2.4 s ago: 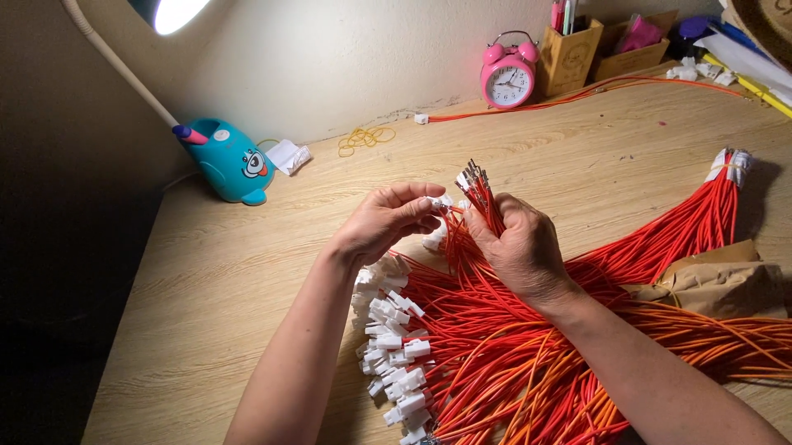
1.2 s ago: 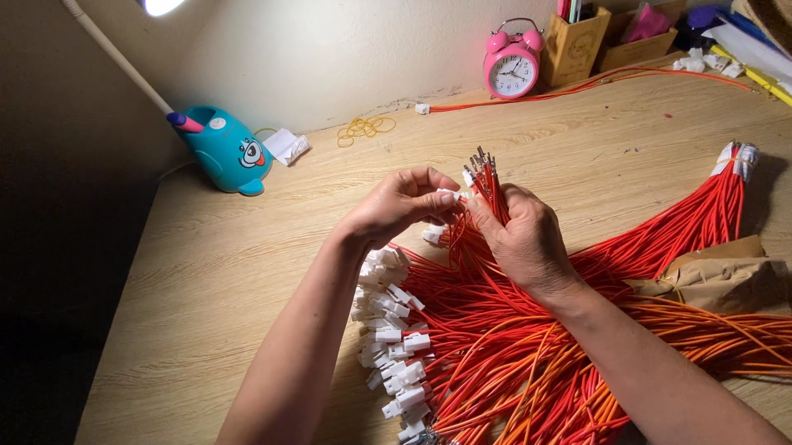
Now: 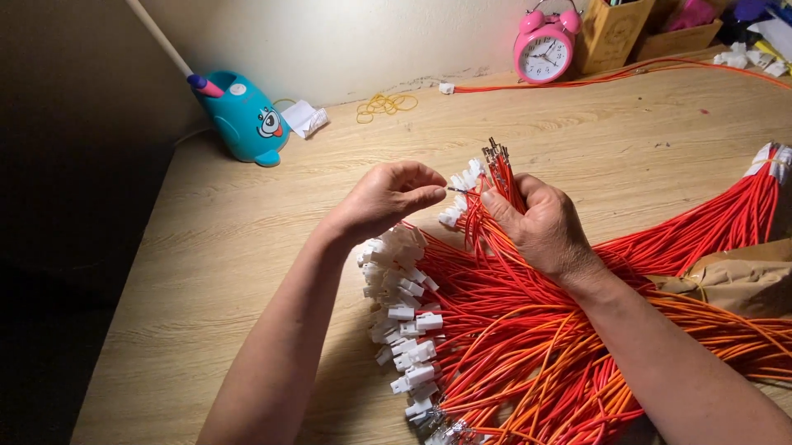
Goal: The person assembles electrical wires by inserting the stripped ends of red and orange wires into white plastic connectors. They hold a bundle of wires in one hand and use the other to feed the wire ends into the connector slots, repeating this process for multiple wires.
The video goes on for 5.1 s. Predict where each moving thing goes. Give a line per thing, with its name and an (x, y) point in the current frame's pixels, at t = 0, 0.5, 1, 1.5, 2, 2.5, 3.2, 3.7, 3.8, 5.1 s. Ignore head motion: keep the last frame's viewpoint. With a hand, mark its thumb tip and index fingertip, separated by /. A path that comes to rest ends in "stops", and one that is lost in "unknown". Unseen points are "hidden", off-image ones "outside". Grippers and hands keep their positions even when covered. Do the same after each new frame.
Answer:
white connector with red wire: hidden hidden (407, 192) (444, 171) (447, 175) (455, 176) (466, 183) hidden hidden (461, 176)
left hand: (449, 193)/(447, 185) (395, 227)/(398, 219) (406, 193)/(409, 186) (438, 163)/(442, 157) (440, 174)/(439, 166) (454, 175)/(445, 167) (463, 174)/(465, 178) (468, 176)/(466, 172) (468, 177)/(467, 172) (450, 169)/(464, 158)
right hand: (484, 189)/(493, 195) (484, 190)/(492, 195) (481, 192)/(489, 196) (485, 185)/(494, 194) (487, 184)/(498, 197) (488, 180)/(502, 205) (490, 189)/(509, 198) (487, 184)/(502, 215) (487, 186)/(504, 205) (485, 186)/(497, 192)

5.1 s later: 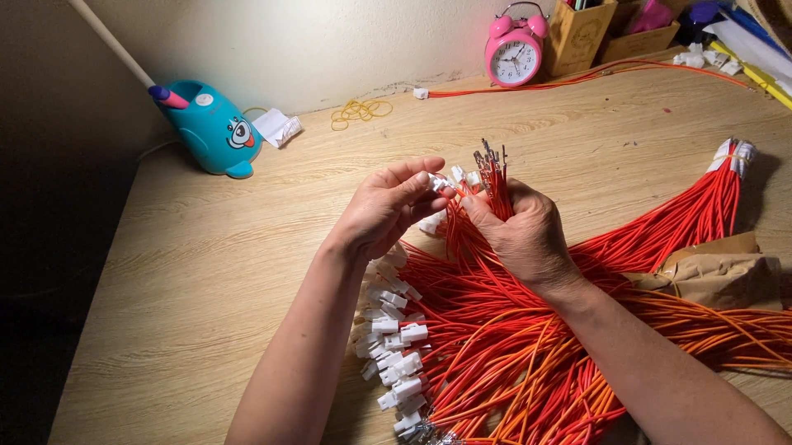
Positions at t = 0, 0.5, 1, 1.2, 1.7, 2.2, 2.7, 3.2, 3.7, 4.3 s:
left hand: (427, 176)/(440, 165) (426, 174)/(438, 163) (437, 177)/(448, 166) (440, 180)/(448, 167) (448, 182)/(453, 166) (455, 175)/(451, 158) (454, 172)/(450, 172) (447, 175)/(446, 181) (392, 219)/(386, 216) (408, 252)/(406, 245)

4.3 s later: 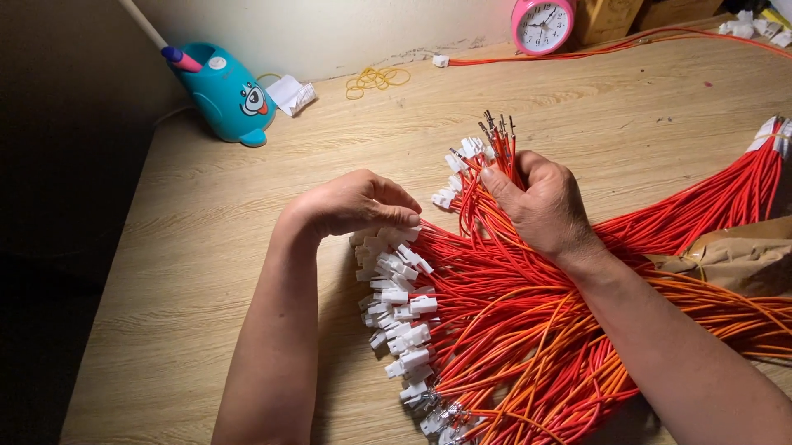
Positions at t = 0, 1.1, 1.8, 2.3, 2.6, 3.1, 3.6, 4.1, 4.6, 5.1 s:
bundle of red and orange wires: (494, 218) (485, 226) (480, 219) (479, 222) (479, 225) (477, 228) (476, 225) (476, 223) stops
white connector with red wire: (412, 230) (408, 221) (437, 188) (440, 183) (439, 184) (440, 184) (441, 183) (442, 180) (443, 177) (458, 180)
left hand: (421, 223)/(420, 217) (423, 211)/(420, 214) (433, 190)/(448, 173) (433, 171)/(435, 176) (433, 165)/(436, 178) (435, 164)/(435, 176) (441, 161)/(440, 175) (449, 156)/(444, 169) (446, 155)/(444, 165) (461, 176)/(463, 172)
right hand: (485, 164)/(498, 183) (475, 184)/(483, 189) (476, 186)/(482, 191) (479, 202)/(493, 212) (478, 203)/(493, 215) (480, 205)/(491, 214) (475, 200)/(484, 209) (472, 191)/(483, 208) (476, 190)/(482, 198) (471, 186)/(479, 189)

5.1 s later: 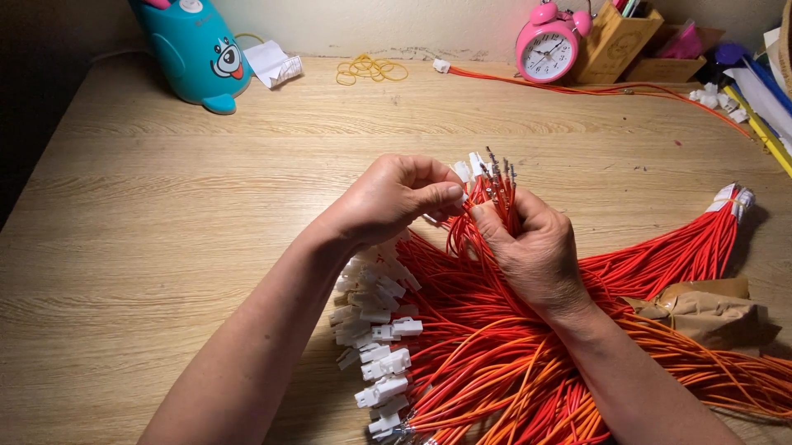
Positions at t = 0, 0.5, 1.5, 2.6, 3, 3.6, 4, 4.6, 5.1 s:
white connector with red wire: hidden hidden hidden hidden (388, 216) (436, 197) (442, 195) (441, 195) (447, 197)
left hand: (468, 193)/(467, 189) (450, 186)/(449, 164) (470, 184)/(466, 188) (399, 180)/(403, 160) (410, 234)/(412, 231) (441, 182)/(441, 186) (441, 175)/(443, 184) (439, 174)/(439, 183) (450, 179)/(448, 187)
right hand: (476, 206)/(483, 210) (480, 197)/(483, 188) (478, 195)/(481, 209) (482, 215)/(495, 223) (477, 221)/(489, 229) stops

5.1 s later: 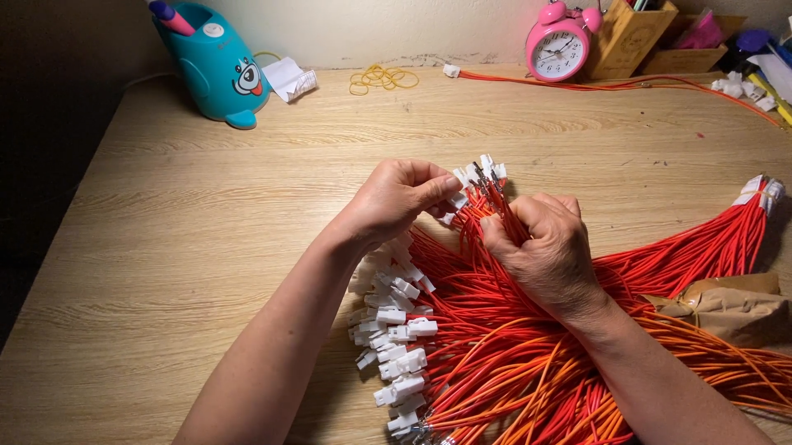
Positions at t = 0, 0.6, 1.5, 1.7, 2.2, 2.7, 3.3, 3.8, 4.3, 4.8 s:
bundle of red and orange wires: (486, 248) (496, 244) (503, 244) (507, 245) (507, 247) (508, 252) (490, 251) stops
left hand: (460, 181)/(459, 189) (462, 188)/(462, 184) (466, 184)/(469, 182) (465, 184)/(469, 184) (474, 177)/(472, 180) (485, 188)/(488, 188) (402, 219)/(408, 212) (411, 208)/(417, 209) (439, 190)/(443, 179) (445, 191)/(448, 180)
right hand: (491, 220)/(505, 232) (489, 206)/(495, 196) (519, 189)/(508, 205) (522, 187)/(515, 206) (505, 196)/(497, 224) (501, 196)/(498, 225) (468, 230)/(490, 244) (473, 224)/(498, 243) (488, 211)/(495, 221) (493, 208)/(497, 216)

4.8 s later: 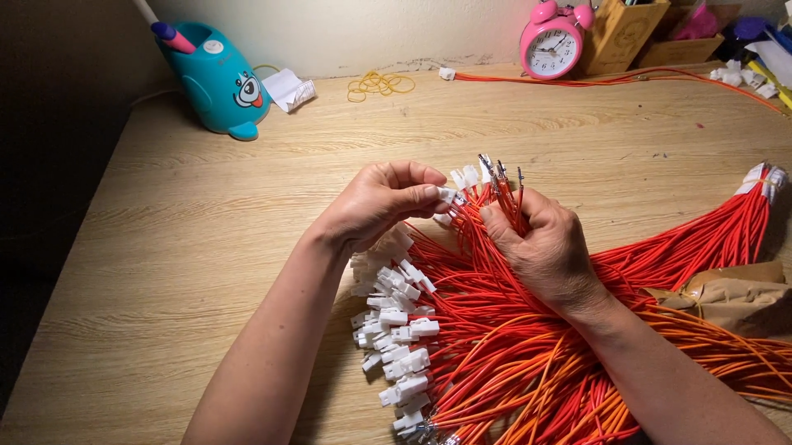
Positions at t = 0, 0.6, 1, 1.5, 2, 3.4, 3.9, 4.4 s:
white connector with red wire: (447, 195) (461, 200) (470, 213) hidden hidden hidden hidden hidden
left hand: (441, 192)/(444, 182) (455, 197)/(458, 188) (467, 210)/(469, 200) (470, 191)/(474, 169) (466, 174)/(470, 170) (462, 191)/(470, 184) (382, 210)/(384, 196) (372, 217)/(376, 211)
right hand: (489, 208)/(494, 215) (484, 206)/(494, 214) (486, 211)/(498, 219) (492, 197)/(495, 187) (493, 194)/(491, 204) (487, 205)/(494, 208) (482, 219)/(490, 225) (484, 216)/(491, 223)

